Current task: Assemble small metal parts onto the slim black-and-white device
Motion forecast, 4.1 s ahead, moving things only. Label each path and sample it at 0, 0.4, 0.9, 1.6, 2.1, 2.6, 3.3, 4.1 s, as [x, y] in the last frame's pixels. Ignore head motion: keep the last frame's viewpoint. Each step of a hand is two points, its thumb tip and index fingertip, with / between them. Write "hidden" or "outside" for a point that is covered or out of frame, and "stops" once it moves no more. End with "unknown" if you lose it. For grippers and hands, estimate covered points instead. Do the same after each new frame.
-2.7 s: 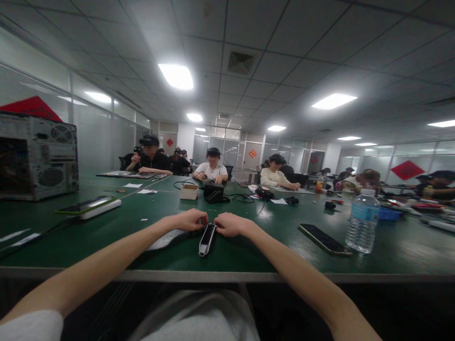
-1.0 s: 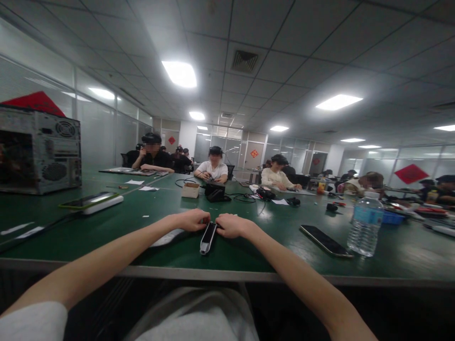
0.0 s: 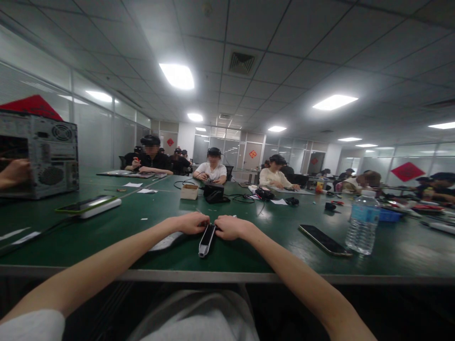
right hand: [216, 232]/[218, 231] [216, 233]/[218, 231] [216, 233]/[218, 231] [216, 233]/[218, 232] [216, 231]/[218, 230] [216, 230]/[217, 230] [218, 229]/[220, 224] [231, 231]/[228, 230]

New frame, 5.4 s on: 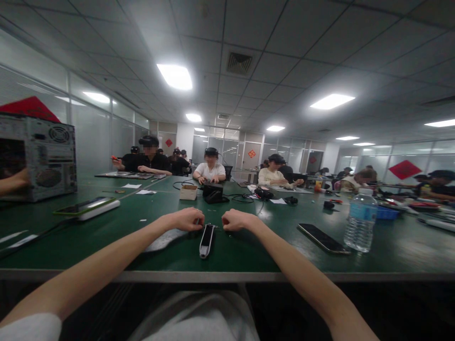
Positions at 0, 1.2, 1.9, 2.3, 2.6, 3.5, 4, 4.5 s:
right hand: [227, 230]/[226, 230] [230, 239]/[230, 236] [229, 236]/[226, 234] [228, 236]/[224, 234] [230, 237]/[224, 233] [231, 236]/[226, 233] [228, 235]/[225, 233] [225, 236]/[223, 234]

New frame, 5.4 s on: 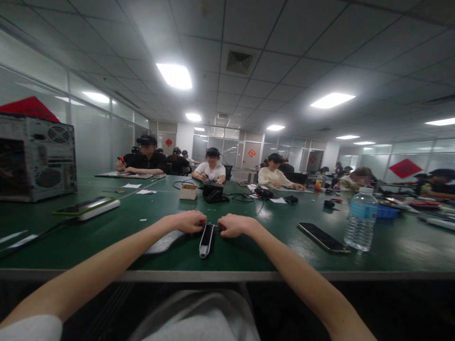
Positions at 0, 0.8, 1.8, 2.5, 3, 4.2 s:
right hand: [224, 236]/[222, 233] [223, 235]/[223, 234] [219, 231]/[219, 232] [216, 226]/[218, 226] [229, 221]/[228, 220] [228, 231]/[225, 229]

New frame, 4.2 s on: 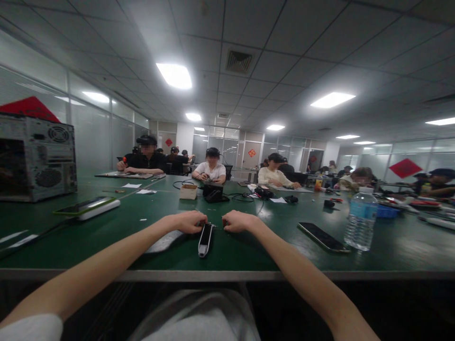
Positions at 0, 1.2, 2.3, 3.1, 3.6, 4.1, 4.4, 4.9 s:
right hand: [228, 230]/[225, 228] [217, 241]/[216, 237] [225, 226]/[222, 226] [230, 229]/[229, 229] [222, 228]/[220, 228] stops

